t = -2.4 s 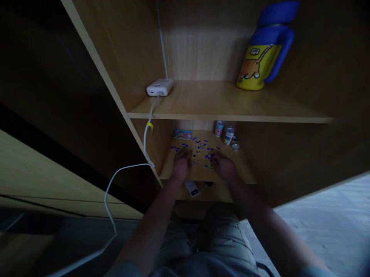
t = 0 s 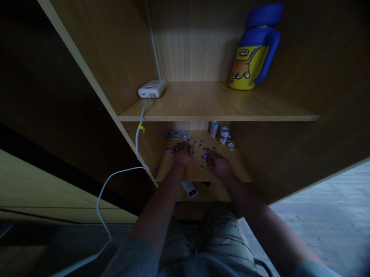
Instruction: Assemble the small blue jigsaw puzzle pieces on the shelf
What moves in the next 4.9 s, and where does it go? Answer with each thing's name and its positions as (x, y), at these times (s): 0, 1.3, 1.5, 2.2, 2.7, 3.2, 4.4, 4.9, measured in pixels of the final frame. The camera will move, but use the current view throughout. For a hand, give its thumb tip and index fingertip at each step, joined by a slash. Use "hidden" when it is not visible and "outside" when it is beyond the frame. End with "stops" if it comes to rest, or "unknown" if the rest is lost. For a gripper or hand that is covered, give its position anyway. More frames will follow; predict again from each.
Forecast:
left hand: (192, 148)/(189, 145) (192, 159)/(196, 157) (187, 160)/(194, 156) (183, 161)/(189, 156) (182, 161)/(187, 158) (189, 162)/(192, 162) (192, 158)/(189, 150) (191, 159)/(191, 158)

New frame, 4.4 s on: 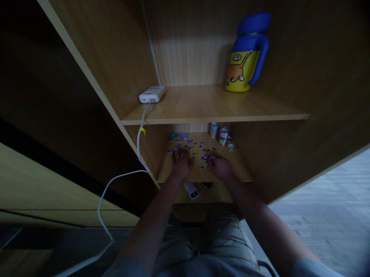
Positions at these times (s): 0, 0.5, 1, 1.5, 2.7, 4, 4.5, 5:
left hand: (193, 159)/(190, 151) (192, 160)/(192, 159) stops

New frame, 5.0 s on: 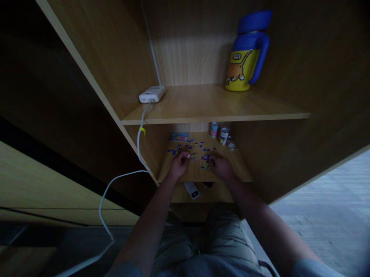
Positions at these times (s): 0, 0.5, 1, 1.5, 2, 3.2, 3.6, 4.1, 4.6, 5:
small pink and blue puzzle piece: (188, 156) (196, 164) (200, 157) (199, 159) stops
left hand: (188, 158)/(190, 157) (194, 164)/(197, 166) (196, 160)/(202, 158) (197, 161)/(201, 162) (198, 163)/(203, 164) (201, 164)/(202, 162) stops

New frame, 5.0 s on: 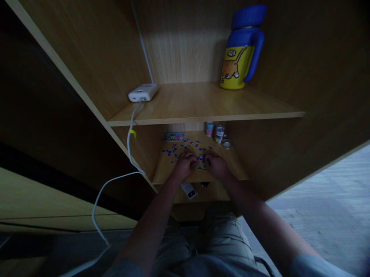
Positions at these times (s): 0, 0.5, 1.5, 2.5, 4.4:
left hand: (197, 163)/(197, 163) (198, 164)/(197, 164) (199, 166)/(198, 165) (195, 162)/(196, 163) (190, 182)/(187, 188)
right hand: (205, 159)/(206, 161) (205, 160)/(206, 162) (205, 160)/(206, 161) (205, 160)/(206, 162) (202, 154)/(201, 153)

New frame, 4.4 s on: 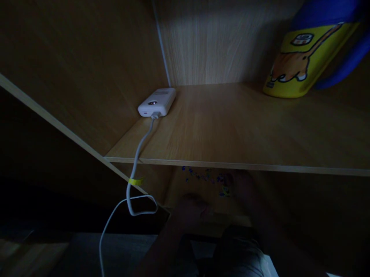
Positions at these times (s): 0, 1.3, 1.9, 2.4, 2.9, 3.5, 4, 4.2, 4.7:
small blue puzzle piece: hidden hidden hidden (207, 153) (220, 178) (228, 183) hidden hidden hidden
left hand: (208, 207)/(203, 213) (202, 199)/(199, 206) (202, 198)/(198, 207) (201, 196)/(197, 205) (213, 186)/(211, 188) (214, 189)/(215, 188) (214, 182)/(213, 183) (203, 178)/(206, 178) (208, 182)/(211, 175)

